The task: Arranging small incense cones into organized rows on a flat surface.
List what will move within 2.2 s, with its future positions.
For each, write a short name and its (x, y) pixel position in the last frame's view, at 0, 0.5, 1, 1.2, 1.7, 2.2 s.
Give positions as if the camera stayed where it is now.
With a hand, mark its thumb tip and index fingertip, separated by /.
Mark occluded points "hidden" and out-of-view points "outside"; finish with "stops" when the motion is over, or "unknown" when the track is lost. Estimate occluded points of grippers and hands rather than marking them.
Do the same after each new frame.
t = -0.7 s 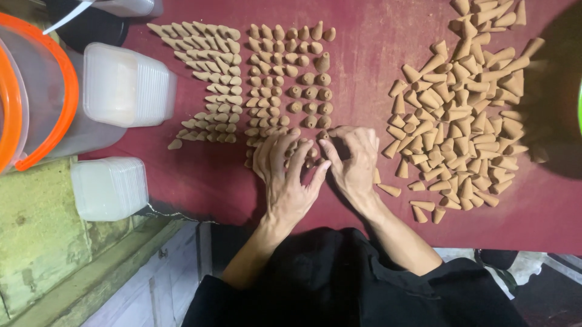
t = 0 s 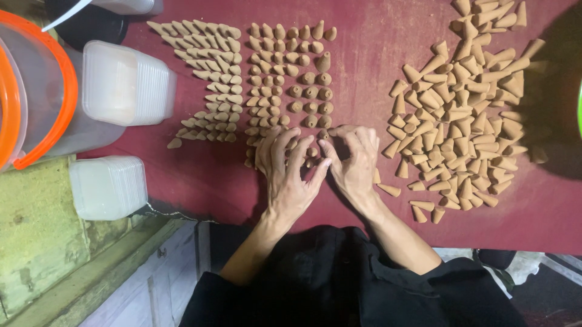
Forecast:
left hand: (330, 156)/(312, 138) (341, 170)/(317, 156) (384, 181)/(385, 172) (386, 180)/(385, 166) (377, 183)/(379, 172) (323, 145)/(311, 137)
right hand: (319, 142)/(330, 134) (336, 150)/(346, 140) (387, 166)/(394, 162) (397, 165)/(404, 161) (382, 162)/(390, 158) (324, 134)/(326, 124)

